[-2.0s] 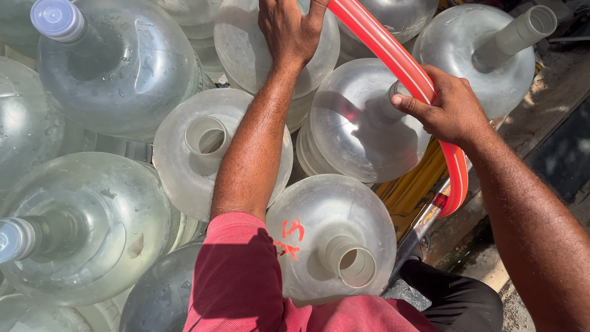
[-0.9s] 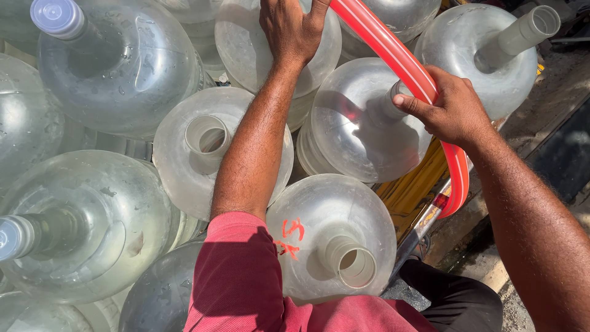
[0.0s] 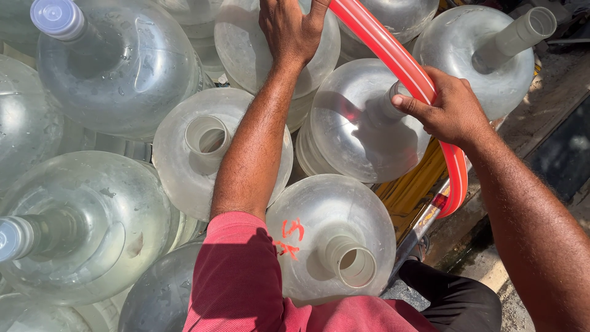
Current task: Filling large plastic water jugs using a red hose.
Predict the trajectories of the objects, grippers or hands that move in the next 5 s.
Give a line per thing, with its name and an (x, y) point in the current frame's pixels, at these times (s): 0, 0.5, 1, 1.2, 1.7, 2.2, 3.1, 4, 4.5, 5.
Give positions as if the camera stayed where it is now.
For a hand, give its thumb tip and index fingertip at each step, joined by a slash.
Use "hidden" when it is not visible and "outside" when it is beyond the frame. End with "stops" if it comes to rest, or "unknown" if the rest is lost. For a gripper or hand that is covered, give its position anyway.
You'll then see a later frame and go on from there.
right hand: (393, 101)/(412, 80) (392, 100)/(410, 82) (392, 100)/(410, 84) (392, 99)/(410, 82) (392, 101)/(409, 82) (390, 100)/(408, 67) (391, 99)/(410, 66) (390, 105)/(407, 62) (388, 106)/(409, 60) (388, 101)/(410, 73)

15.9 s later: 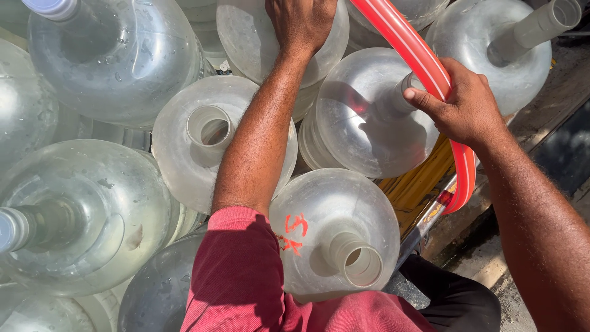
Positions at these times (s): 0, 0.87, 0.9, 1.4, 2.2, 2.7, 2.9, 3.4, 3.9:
red hose with white stripes: (423, 65) (388, 28) (388, 29) (348, 74) (352, 80) (348, 68) (360, 84) (365, 126) (374, 143)
left hand: outside outside outside outside outside outside outside (358, 99)/(355, 87) (245, 199)/(251, 112)
right hand: (404, 96)/(427, 74) (409, 101)/(430, 69) (408, 103)/(429, 69) (385, 179)/(391, 120) (369, 198)/(376, 109) (364, 130)/(379, 64) (364, 136)/(374, 73) (391, 149)/(359, 105) (381, 118)/(352, 107)

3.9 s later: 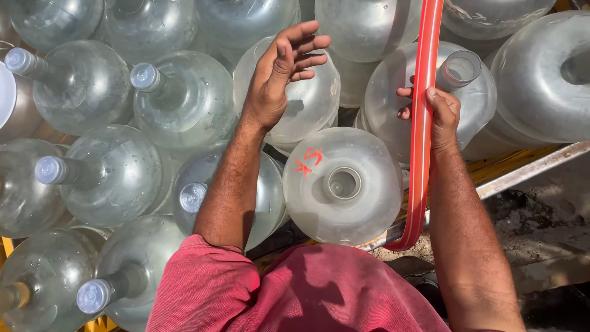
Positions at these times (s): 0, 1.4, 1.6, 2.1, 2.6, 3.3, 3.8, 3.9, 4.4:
red hose with white stripes: (422, 115) (411, 96) (420, 104) (408, 111) (338, 117) (379, 81) (382, 15) (379, 9) (376, 11)
left hand: (282, 50)/(312, 28) (371, 140)/(376, 109) (401, 100)/(391, 69) (433, 63)/(422, 21) (362, 54)/(363, 16) (383, 76)/(376, 25) (377, 44)/(372, 0) (373, 37)/outside (369, 50)/(369, 6)
right hand: (432, 89)/(413, 81) (412, 106)/(419, 90) (416, 181)/(427, 162) (393, 210)/(412, 187) (341, 217)/(351, 192) (421, 196)/(419, 173) (403, 169)/(397, 153) (402, 169)/(395, 155) (408, 185)/(402, 179)

